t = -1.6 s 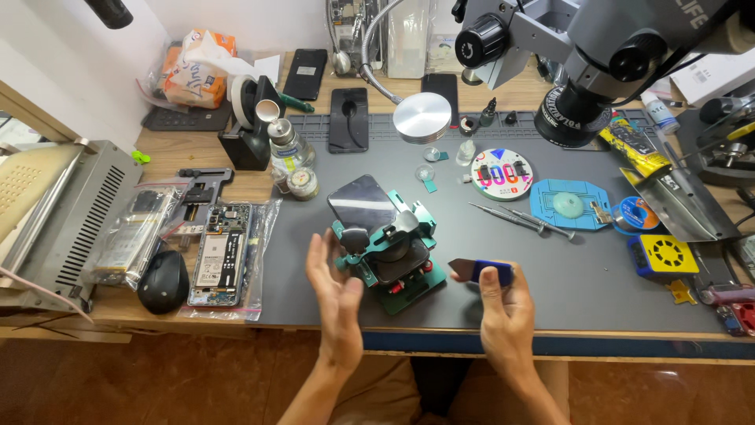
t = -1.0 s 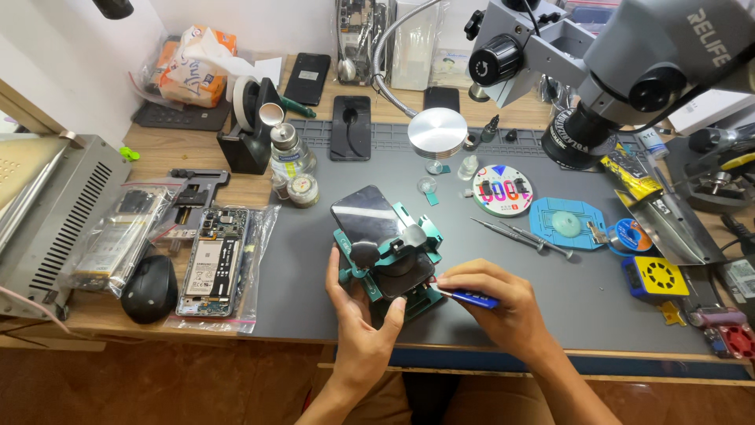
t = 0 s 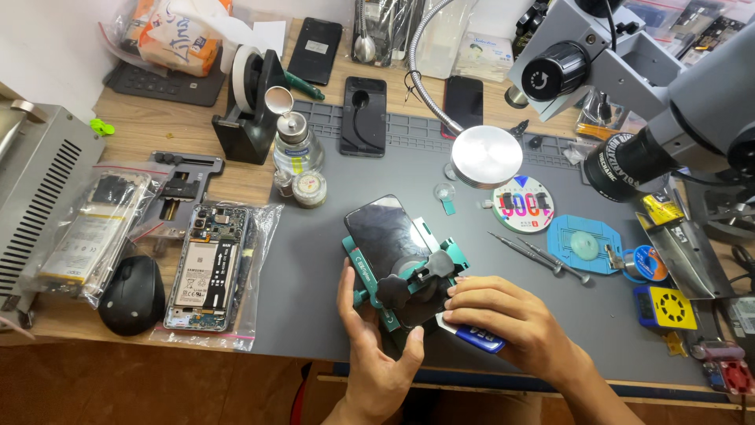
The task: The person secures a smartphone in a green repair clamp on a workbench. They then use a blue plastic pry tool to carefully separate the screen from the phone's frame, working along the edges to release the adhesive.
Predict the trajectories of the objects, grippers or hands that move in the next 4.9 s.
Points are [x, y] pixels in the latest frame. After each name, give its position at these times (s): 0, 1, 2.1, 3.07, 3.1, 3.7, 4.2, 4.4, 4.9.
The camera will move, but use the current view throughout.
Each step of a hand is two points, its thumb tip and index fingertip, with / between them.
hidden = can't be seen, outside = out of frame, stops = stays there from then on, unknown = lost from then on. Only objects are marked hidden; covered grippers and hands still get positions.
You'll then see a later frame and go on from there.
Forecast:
blue pry tool with metal tip: [472, 335] [473, 331] [459, 330] [452, 353] [452, 354] [443, 358] [442, 365] [458, 368] [524, 315]
green repair clamp with black smartphone: [403, 267] [404, 265] [404, 267] [404, 270] [404, 270] [403, 271] [402, 274] [403, 277] [420, 286]
right hand: [463, 331]/[447, 315] [462, 325]/[446, 314] [454, 310]/[436, 320] [453, 341]/[430, 326] [453, 343]/[430, 326] [442, 347]/[425, 331] [437, 348]/[426, 335] [451, 357]/[440, 340] [500, 311]/[498, 306]

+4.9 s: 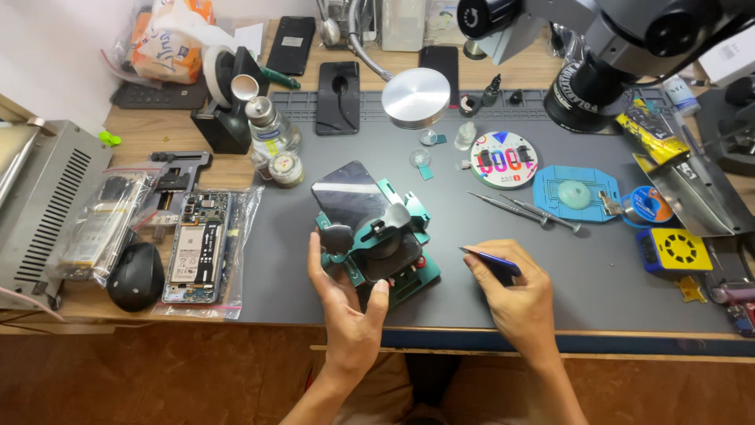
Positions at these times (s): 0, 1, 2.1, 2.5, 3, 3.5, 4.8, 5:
green repair clamp with black smartphone: [376, 237] [382, 235] [378, 234] [378, 233] [371, 229] [371, 229] [358, 220] [358, 220]
left hand: [381, 282]/[317, 233] [401, 270]/[317, 254] [392, 277]/[315, 253] [391, 277]/[317, 251] [346, 281]/[323, 227] [360, 276]/[326, 222] [324, 254]/[301, 217] [362, 264]/[317, 215]
right hand: [468, 260]/[467, 255] [469, 264]/[464, 259] [468, 265]/[463, 260] [469, 264]/[463, 261] [467, 258]/[465, 254] [465, 257]/[465, 254] [469, 247]/[463, 240] [467, 248]/[461, 243]

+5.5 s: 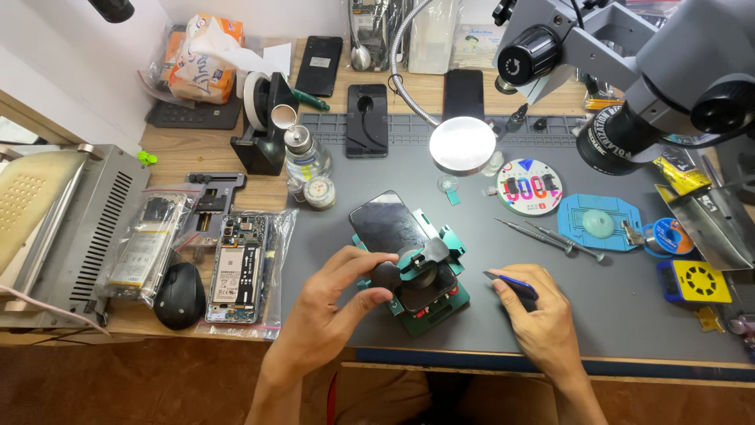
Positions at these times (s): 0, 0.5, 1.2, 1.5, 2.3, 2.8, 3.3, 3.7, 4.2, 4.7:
green repair clamp with black smartphone: [412, 264] [413, 268] [423, 277] [425, 274] [412, 265] [402, 259] [391, 245] [389, 244] stops
left hand: [388, 289]/[397, 260] [402, 285]/[380, 287] [409, 292]/[386, 267] [408, 291]/[394, 262] [423, 314]/[362, 251] [407, 298]/[360, 239] [385, 273]/[341, 226] [383, 274]/[341, 224] [378, 263]/[321, 226] [378, 263]/[333, 224]
right hand: [498, 284]/[490, 277] [499, 285]/[490, 278] [500, 291]/[495, 288] [498, 294]/[489, 287] [482, 293]/[515, 260] [428, 321]/[447, 273] [415, 311]/[434, 274] [415, 310]/[432, 274] [405, 305]/[427, 270] [399, 307]/[423, 276]

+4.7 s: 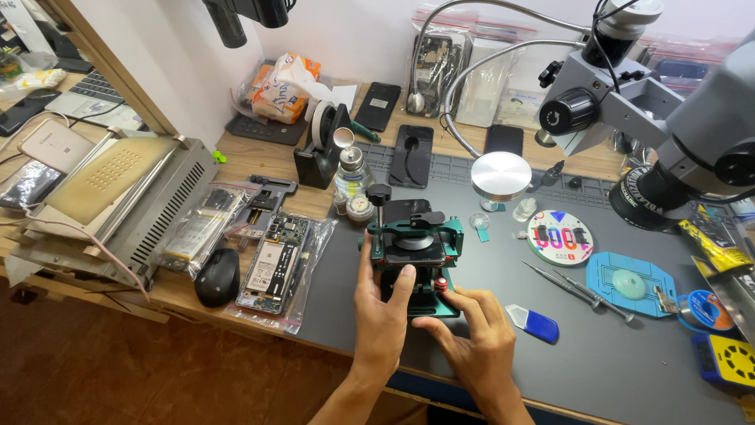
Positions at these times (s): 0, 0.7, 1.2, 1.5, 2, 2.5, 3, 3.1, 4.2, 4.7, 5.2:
blue pry tool with metal tip: [533, 323] [533, 323] [533, 323] [533, 323] [533, 323] [533, 323] [533, 323] [533, 321] [420, 337] stops
green repair clamp with black smartphone: [414, 254] [412, 260] [414, 265] [412, 264] [410, 267] [410, 269] [417, 275] [417, 274] [412, 268] stops
left hand: [407, 267]/[370, 229] [405, 278]/[376, 236] [407, 290]/[369, 247] [402, 293]/[365, 254] [384, 302]/[364, 264] [380, 306]/[366, 265] [397, 316]/[376, 279] [398, 317]/[376, 278] [393, 317]/[374, 277] stops
right hand: [417, 320]/[446, 293] [411, 329]/[445, 308] [410, 337]/[438, 312] [410, 339]/[436, 311] [404, 340]/[434, 315] [407, 339]/[434, 316] [489, 327]/[496, 299] [515, 325]/[539, 295] [419, 335]/[410, 318] [416, 341]/[405, 321] [413, 329]/[406, 317]

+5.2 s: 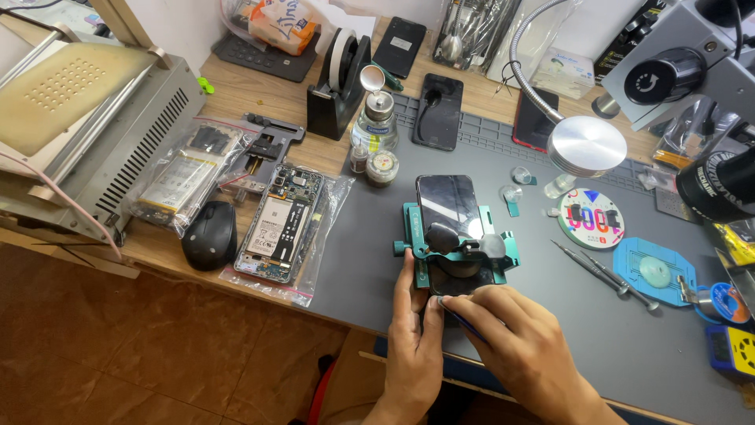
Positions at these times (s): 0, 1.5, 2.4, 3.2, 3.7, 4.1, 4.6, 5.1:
blue pry tool with metal tip: [461, 320] [542, 311] [496, 334] [485, 322] [494, 307] [478, 318] [471, 321] [578, 308]
left hand: [431, 299]/[408, 251] [448, 299]/[408, 252] [456, 298]/[411, 252] [455, 298]/[410, 252] [456, 298]/[411, 253] [452, 299]/[410, 254] [448, 301]/[410, 254] [455, 299]/[410, 253]
right hand: [459, 314]/[452, 301] [509, 314]/[510, 304] [494, 330]/[491, 320] [485, 323]/[480, 310] [483, 305]/[480, 296] [484, 321]/[473, 306] [479, 327]/[466, 313] [552, 309]/[558, 291]

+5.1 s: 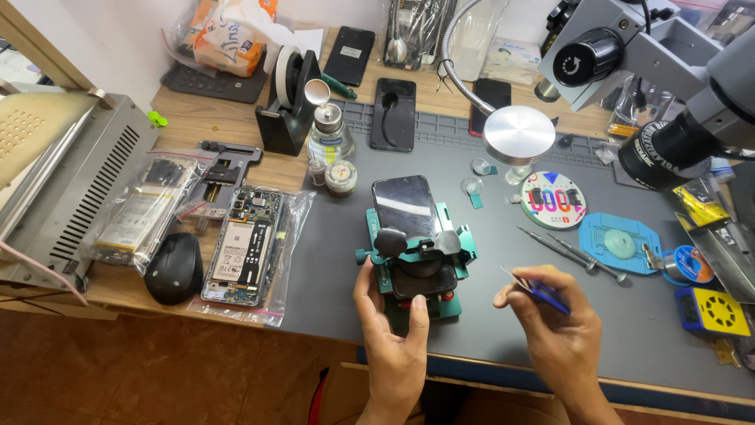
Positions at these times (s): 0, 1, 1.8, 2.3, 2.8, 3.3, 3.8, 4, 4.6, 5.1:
blue pry tool with metal tip: [539, 292] [515, 298] [512, 301] [511, 301] [508, 311] [499, 297] [497, 300] [497, 301] [483, 291] [481, 301]
left hand: [417, 299]/[371, 260] [428, 296]/[371, 260] [444, 292]/[375, 258] [451, 289]/[375, 260] [451, 291]/[375, 252] [447, 296]/[371, 257] stops
right hand: [513, 296]/[517, 278] [500, 301]/[495, 293] [499, 305]/[490, 296] [500, 307]/[490, 296] [504, 306]/[491, 300] [501, 290]/[484, 286] [495, 295]/[480, 286] [497, 296]/[480, 287] [476, 292]/[476, 285] [496, 308]/[481, 295]

